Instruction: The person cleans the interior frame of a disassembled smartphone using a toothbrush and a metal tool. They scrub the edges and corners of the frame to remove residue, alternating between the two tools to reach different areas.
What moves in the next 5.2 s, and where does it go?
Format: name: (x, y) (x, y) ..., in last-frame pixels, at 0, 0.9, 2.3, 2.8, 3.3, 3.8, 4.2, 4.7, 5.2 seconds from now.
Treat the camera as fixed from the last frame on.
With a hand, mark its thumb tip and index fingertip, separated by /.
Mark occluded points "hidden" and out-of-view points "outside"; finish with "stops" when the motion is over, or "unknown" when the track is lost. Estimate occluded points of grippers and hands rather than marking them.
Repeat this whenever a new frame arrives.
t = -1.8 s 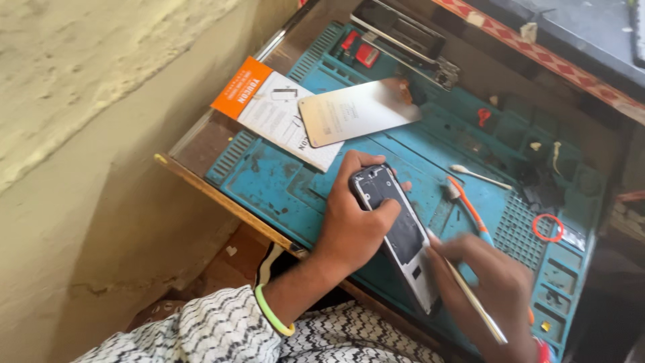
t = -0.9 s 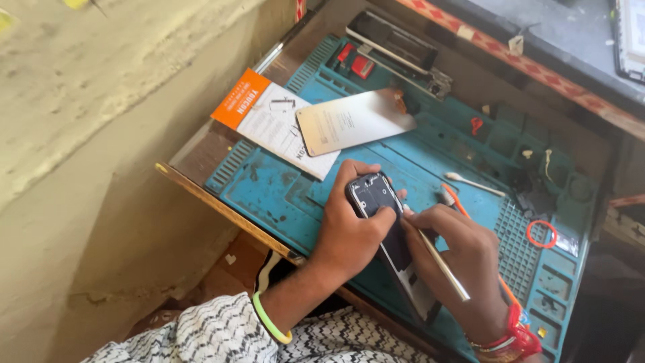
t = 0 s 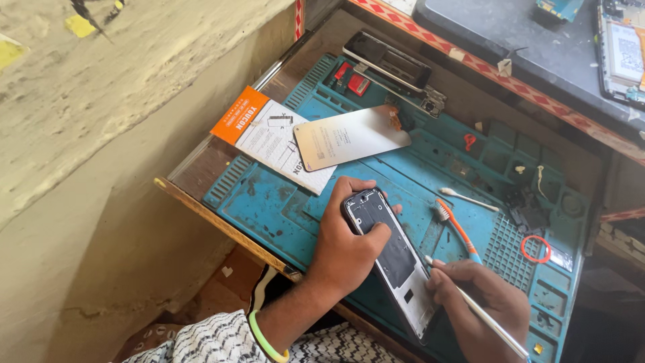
black and silver smartphone frame: (395, 261) (393, 259) (387, 261) (433, 265) (425, 268) (393, 268) (400, 279) (395, 269) (393, 270)
silver metal precision knife: (476, 308) (461, 311) (533, 262) (585, 270) (497, 290) stops
orange and blue toothbrush: (473, 252) (473, 252) (473, 252) (528, 273) (504, 349) (471, 315) (460, 312) (471, 322) (465, 314)
left hand: (382, 224)/(375, 188) (382, 222)/(371, 188) (373, 228)/(368, 190) (416, 227)/(409, 193) (410, 229)/(405, 191) (378, 231)/(372, 194) (389, 240)/(383, 205) (379, 229)/(372, 193) (378, 230)/(371, 193)
right hand: (437, 278)/(438, 270) (431, 281)/(436, 278) (519, 283)/(529, 293) (527, 303)/(551, 304) (503, 334)/(509, 306) (484, 315)/(478, 273) (459, 301)/(449, 260) (452, 302)/(440, 262) (467, 305)/(455, 263)

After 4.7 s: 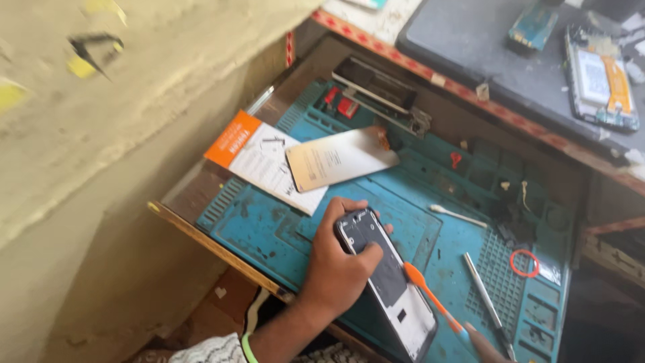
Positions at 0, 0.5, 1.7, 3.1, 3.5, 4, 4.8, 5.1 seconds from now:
black and silver smartphone frame: (388, 281) (386, 283) (394, 295) stops
silver metal precision knife: (487, 300) (487, 300) (487, 300) (455, 317) (456, 328) (458, 327) (455, 322) (453, 329)
orange and blue toothbrush: (464, 334) (457, 326) (469, 247) stops
left hand: (373, 243)/(366, 210) (372, 245)/(365, 210) (385, 265)/(386, 222) (382, 258)/(375, 225) stops
right hand: (445, 315)/(434, 276) (460, 318)/(447, 277) (414, 261)/(415, 285) (455, 301)/(443, 285) (442, 314)/(438, 298) (439, 309)/(435, 300) (434, 304)/(433, 296) (436, 313)/(433, 306)

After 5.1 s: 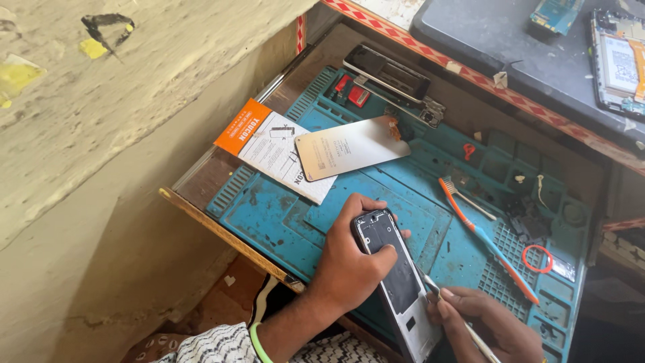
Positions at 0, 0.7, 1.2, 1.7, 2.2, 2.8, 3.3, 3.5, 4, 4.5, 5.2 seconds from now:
silver metal precision knife: (464, 323) (455, 298) (467, 325) (462, 316) (457, 315) (453, 319) (437, 297) (436, 302) (441, 313) (442, 307) (451, 290)
right hand: (446, 305)/(443, 298) (433, 285)/(435, 275) (451, 308)/(446, 305) (439, 293)/(441, 286) (433, 293)/(439, 284) (429, 294)/(434, 287) (415, 275)/(421, 266) (416, 278)/(421, 270) (421, 289)/(426, 279) (419, 284)/(421, 272) (424, 269)/(425, 260)

